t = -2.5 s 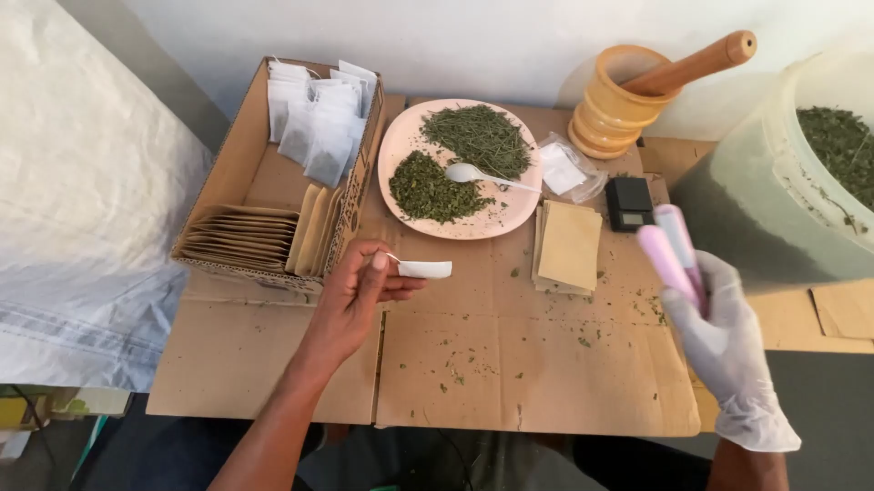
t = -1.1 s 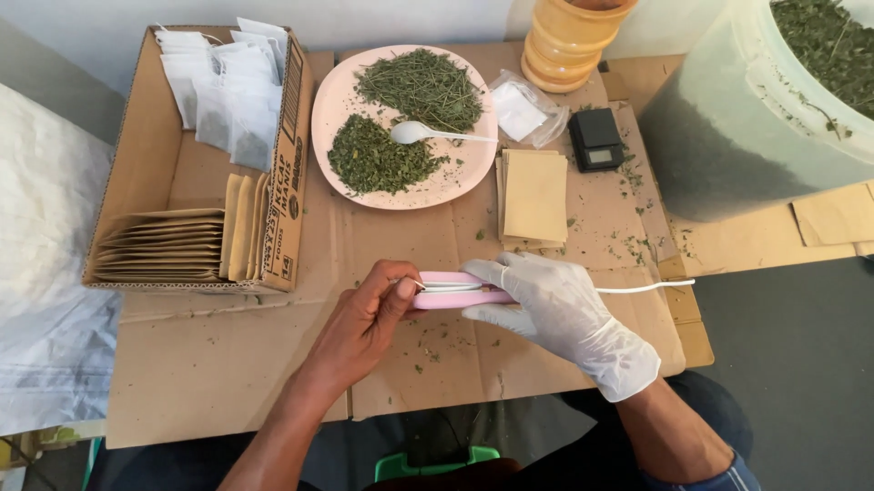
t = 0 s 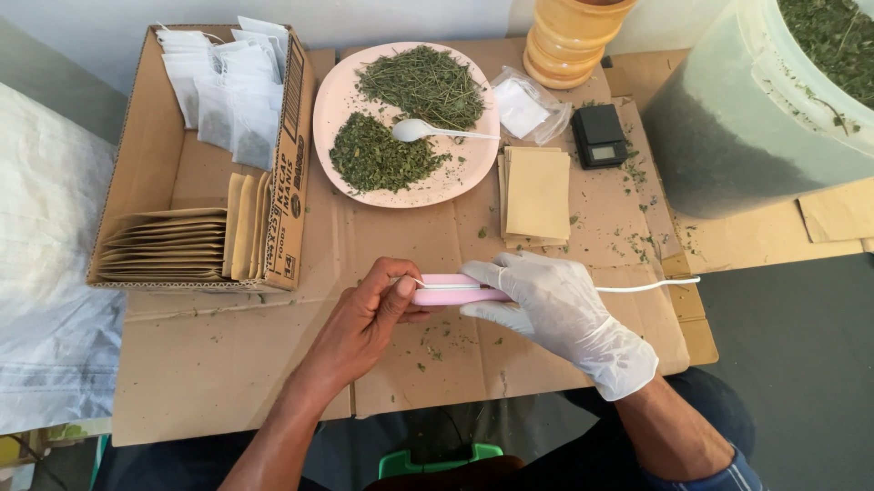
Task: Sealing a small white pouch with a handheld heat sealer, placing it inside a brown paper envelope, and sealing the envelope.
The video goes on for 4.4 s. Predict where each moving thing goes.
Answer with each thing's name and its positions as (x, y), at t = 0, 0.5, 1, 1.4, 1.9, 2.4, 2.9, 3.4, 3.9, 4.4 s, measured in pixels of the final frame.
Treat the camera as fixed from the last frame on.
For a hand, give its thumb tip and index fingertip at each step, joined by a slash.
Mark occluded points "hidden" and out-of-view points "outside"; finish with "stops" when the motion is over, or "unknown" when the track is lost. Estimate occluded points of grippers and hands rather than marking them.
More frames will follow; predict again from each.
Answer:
pink handheld heat sealer: (478, 291) (471, 286) (471, 286) (472, 287) (470, 288) (464, 300) (459, 300) (458, 301) (461, 280) (464, 240)
left hand: (404, 280)/(421, 284) (398, 276)/(417, 279) (399, 277)/(418, 280) (394, 277)/(411, 276) (429, 310)/(431, 266) (434, 335)/(430, 267) (434, 326)/(434, 289) (426, 321)/(428, 287) (423, 302)/(425, 270) (435, 251)/(439, 222)
right hand: (469, 307)/(462, 272) (464, 303)/(460, 270) (463, 306)/(462, 272) (465, 304)/(457, 271) (467, 305)/(461, 273) (458, 317)/(450, 282) (453, 316)/(447, 283) (456, 316)/(448, 285) (458, 293)/(457, 265) (465, 252)/(464, 228)

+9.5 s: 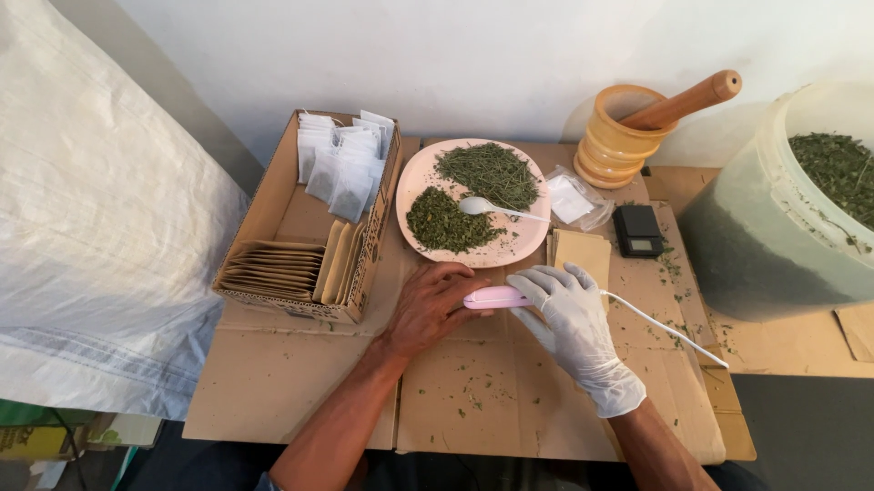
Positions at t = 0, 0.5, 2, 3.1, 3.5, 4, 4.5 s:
left hand: (485, 308)/(486, 279) (486, 307)/(488, 278) (491, 307)/(492, 267) (490, 303)/(481, 244) (484, 305)/(492, 289) (486, 301)/(496, 298) (483, 307)/(492, 299)
right hand: (511, 312)/(511, 279) (511, 310)/(512, 278) (515, 303)/(505, 297) (512, 306)/(521, 283) stops

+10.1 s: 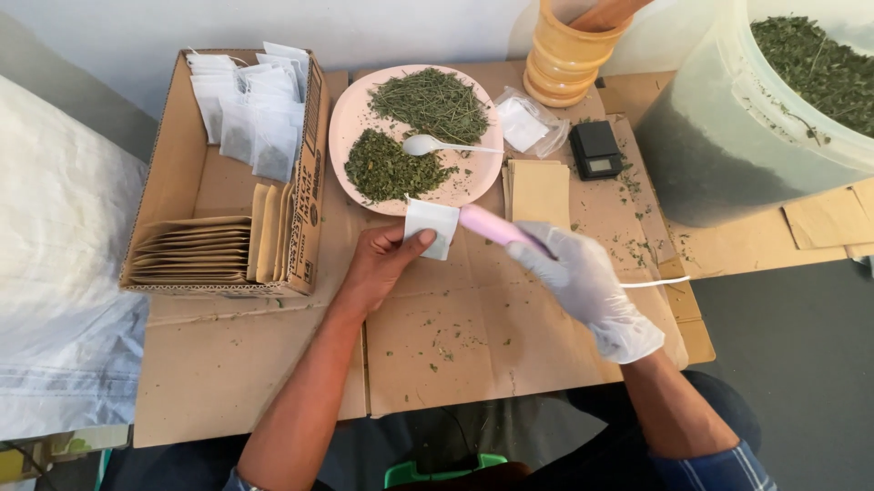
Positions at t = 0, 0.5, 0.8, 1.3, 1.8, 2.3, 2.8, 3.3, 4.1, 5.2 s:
pink handheld heat sealer: (515, 237) (619, 207) (633, 213) (622, 217) (625, 230) (634, 238) (634, 253) stops
small white tea pouch: (432, 228) (431, 228) (432, 228) (431, 229) (431, 229) (431, 228) (431, 228) (433, 228) (416, 229) (436, 253)
brown paper envelope: (541, 196) (541, 196) (541, 196) (541, 196) (541, 196) (541, 196) (541, 196) (541, 195) (484, 227) (459, 277)
left hand: (430, 234)/(436, 226) (432, 234)/(435, 232) (436, 231)/(441, 227) (433, 235)/(436, 227) (432, 234)/(436, 228) (432, 234)/(435, 231) (434, 233)/(439, 234) (431, 234)/(435, 235) (420, 237)/(425, 220) (431, 265)/(438, 244)
right hand: (502, 249)/(509, 228) (601, 219)/(621, 203) (602, 226)/(622, 210) (595, 230)/(621, 213) (598, 246)/(624, 231) (599, 254)/(633, 222) (527, 253)/(535, 221) (544, 233)/(545, 229) (527, 211)/(506, 199) (489, 254)/(490, 237)

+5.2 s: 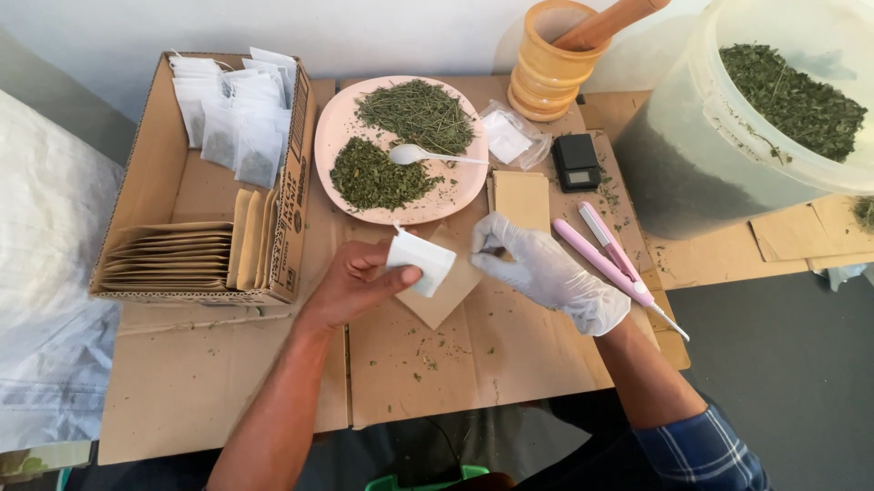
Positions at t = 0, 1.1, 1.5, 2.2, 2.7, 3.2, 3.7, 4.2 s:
small white tea pouch: (421, 262) (422, 256) (413, 252) (474, 215) (462, 243) (450, 273) (448, 270) hidden
brown paper envelope: (444, 286) (414, 279) (411, 270) (400, 255) (408, 275) (402, 260) (408, 242) (418, 232)
left hand: (416, 274)/(423, 254) (426, 270)/(435, 265) (425, 260)/(430, 250) (402, 244)/(402, 258) (412, 270)/(407, 283) (409, 261)/(384, 288) (415, 252)/(416, 227) (442, 264)/(441, 224)
right hand: (473, 263)/(474, 247) (430, 266)/(420, 240) (428, 252)/(420, 240) (486, 207)/(472, 196) (464, 230)/(448, 222) (436, 267)/(435, 251) (441, 249)/(440, 236) (431, 253)/(438, 250)

